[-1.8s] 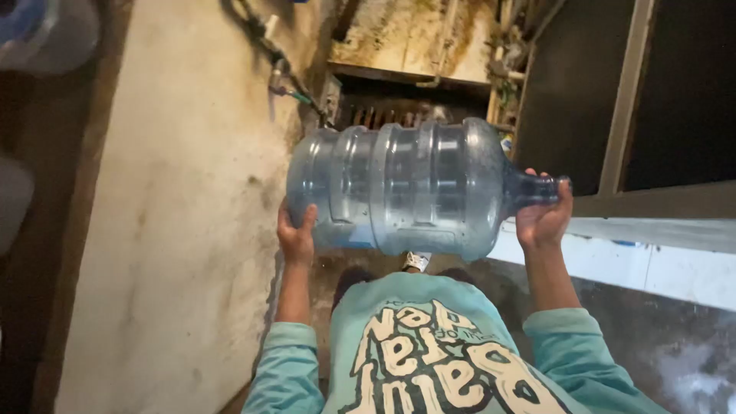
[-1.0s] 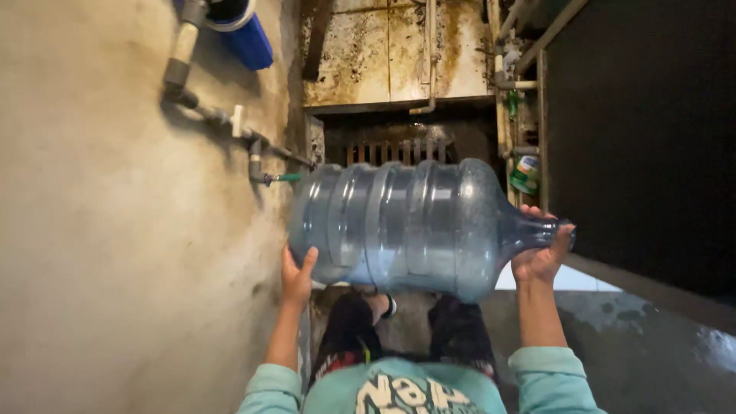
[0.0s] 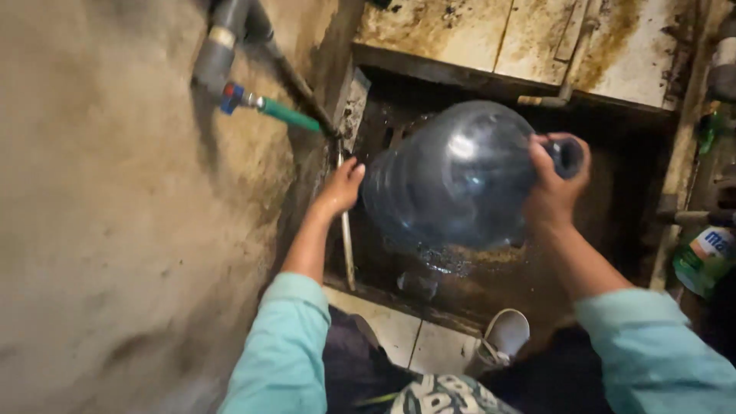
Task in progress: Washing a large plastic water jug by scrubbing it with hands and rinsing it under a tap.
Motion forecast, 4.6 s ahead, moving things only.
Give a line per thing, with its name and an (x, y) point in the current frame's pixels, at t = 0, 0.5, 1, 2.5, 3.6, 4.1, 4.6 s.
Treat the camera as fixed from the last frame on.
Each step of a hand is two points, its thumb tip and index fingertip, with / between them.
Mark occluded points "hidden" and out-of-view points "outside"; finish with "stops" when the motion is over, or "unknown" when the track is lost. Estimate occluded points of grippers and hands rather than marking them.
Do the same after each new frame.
large blue plastic water jug: (458, 178) (423, 150) (411, 152) (410, 163) (416, 156) (405, 148) (390, 155)
blue and red tap valve handle: (231, 98) (231, 98) (231, 98) (303, 91) (313, 73) stops
left hand: (362, 168)/(355, 163) (383, 162)/(366, 163) (389, 166)/(358, 144) (388, 170)/(357, 145) (402, 154)/(367, 146) (384, 141)/(351, 140) (359, 136)/(329, 137)
right hand: (530, 145)/(553, 140) (403, 121)/(440, 106) (385, 123)/(421, 90) (313, 92)/(309, 68) (413, 120)/(438, 104) (416, 89)/(440, 72) (403, 113)/(417, 71)

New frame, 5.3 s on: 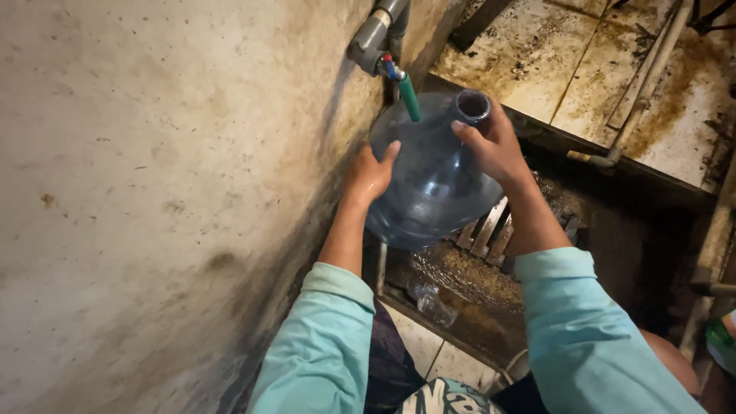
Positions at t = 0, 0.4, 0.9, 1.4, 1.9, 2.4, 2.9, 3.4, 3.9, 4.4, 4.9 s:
left hand: (395, 146)/(366, 148) (400, 147)/(369, 151) (398, 147)/(372, 159) (402, 147)/(377, 152) (407, 151)/(384, 157) (399, 152)/(384, 168) (389, 150)/(369, 167) (386, 147)/(368, 157) stops
right hand: (449, 130)/(462, 99) (449, 130)/(472, 92) (443, 127)/(471, 94) (452, 120)/(479, 93) (451, 117)/(481, 95) (462, 123)/(479, 96) (447, 134)/(472, 98) (449, 134)/(473, 97) (444, 132)/(472, 100) stops

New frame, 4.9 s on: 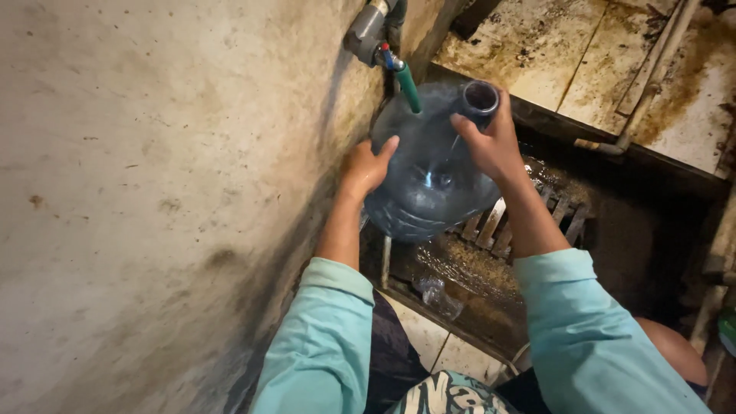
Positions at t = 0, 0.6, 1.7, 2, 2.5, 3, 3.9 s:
large blue plastic water jug: (432, 162) (433, 159) (434, 155) (436, 155) (436, 154) (438, 154) (491, 172)
left hand: (392, 139)/(373, 149) (394, 139)/(371, 148) (393, 134)/(374, 146) (394, 137)/(367, 140) (385, 127)/(372, 127) (385, 127)/(375, 123) (395, 145)/(376, 142)
right hand: (445, 119)/(473, 89) (462, 115)/(478, 78) (466, 109)/(478, 77) (461, 100)/(494, 86) (464, 101)/(496, 83) (469, 104)/(498, 79) (653, 160)/(633, 150)

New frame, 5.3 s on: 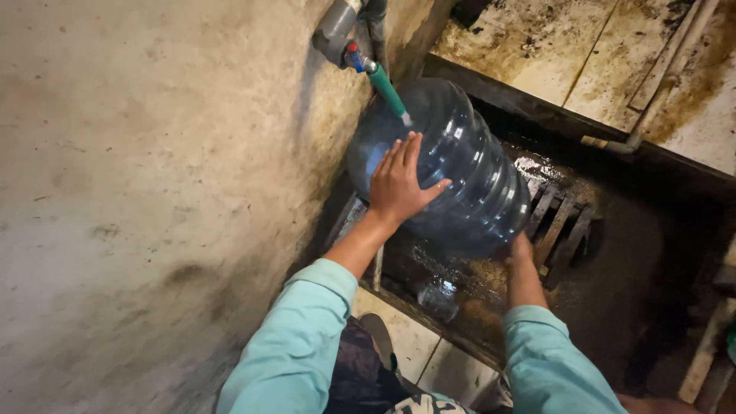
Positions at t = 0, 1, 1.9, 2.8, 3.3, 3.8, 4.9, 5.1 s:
large blue plastic water jug: (443, 167) (422, 160) (427, 158) (429, 155) (433, 161) stops
left hand: (447, 183)/(419, 134) (367, 135)/(347, 136) (495, 188)/(503, 140) (471, 218)/(483, 176) (465, 140)/(450, 85) (417, 199)/(415, 152) (440, 129)/(415, 81) (496, 182)/(498, 132)
right hand: (532, 211)/(524, 214) (468, 156)/(498, 117) (507, 139)/(503, 118) (511, 140)/(507, 119) (514, 143)/(509, 121) (513, 141)/(507, 121) (513, 147)/(508, 125) (515, 147)/(511, 127)

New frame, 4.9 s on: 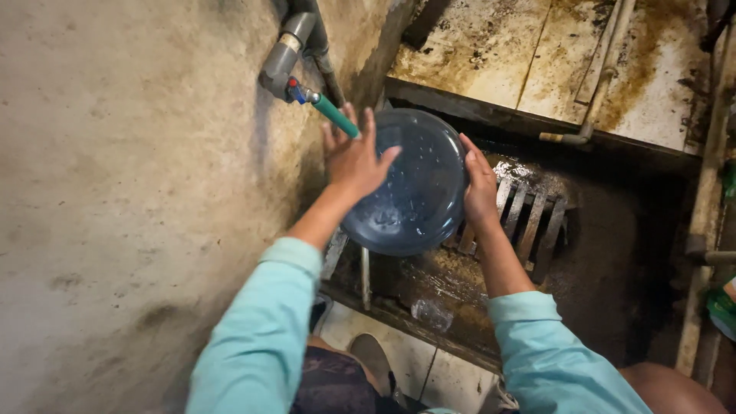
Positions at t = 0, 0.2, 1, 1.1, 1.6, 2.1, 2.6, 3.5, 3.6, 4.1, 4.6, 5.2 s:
large blue plastic water jug: (398, 183) (397, 183) (405, 194) (399, 204) (420, 217) (422, 211) (414, 189) (409, 187) (410, 185) (410, 192) (410, 193) (415, 186)
blue and red tap valve handle: (296, 90) (296, 90) (296, 90) (296, 90) (296, 90) (296, 90) (296, 90) (296, 90) (296, 90) (301, 104) (301, 80) (301, 80)
left hand: (398, 148)/(367, 107) (459, 191)/(453, 143) (324, 159)/(352, 171) (330, 162)/(356, 173) (364, 192)/(358, 187) (365, 196)/(355, 189) (394, 207)/(354, 182) (411, 214)/(366, 163) (408, 211)/(366, 166) (407, 214)/(368, 171) (409, 232)/(372, 179) (363, 236)/(361, 218)
right hand: (468, 156)/(461, 136) (471, 155)/(465, 136) (492, 166)/(474, 162) (494, 169)/(478, 165) (495, 192)/(486, 189) (497, 183)/(478, 168) (460, 188)/(464, 183) (372, 153)/(369, 148) (361, 129)/(361, 125) (285, 125)/(280, 102) (379, 138)/(375, 121) (351, 233)/(348, 230)

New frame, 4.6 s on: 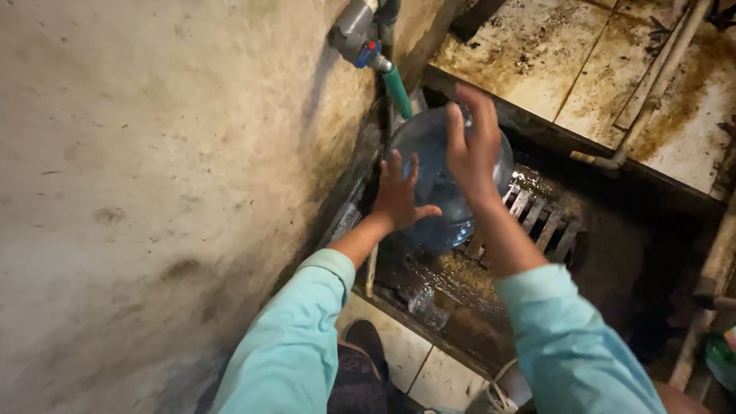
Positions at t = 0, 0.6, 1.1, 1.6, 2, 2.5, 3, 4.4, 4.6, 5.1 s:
large blue plastic water jug: (444, 178) (451, 173) (451, 173) (451, 173) (451, 173) (451, 173) (451, 173) (473, 174) stops
small dark scrubbing pad: hidden hidden (307, 298) (302, 307) (291, 312) (291, 320) (295, 306) hidden hidden hidden
left hand: (441, 215)/(413, 156) (395, 211)/(396, 192) (305, 317)/(300, 314) (297, 337)/(296, 335) (300, 327)/(296, 325) (310, 328)/(304, 327) (312, 314)/(305, 319) (507, 162)/(482, 124) (511, 165)/(484, 127) (513, 167)/(488, 131)
right hand: (454, 108)/(455, 90) (396, 201)/(394, 198) (318, 296)/(315, 292) (307, 313)/(306, 301) (291, 321)/(284, 308) (287, 312)/(281, 312) (293, 319)/(290, 303) (509, 160)/(511, 141) (518, 147)/(526, 133) (519, 140)/(522, 129)

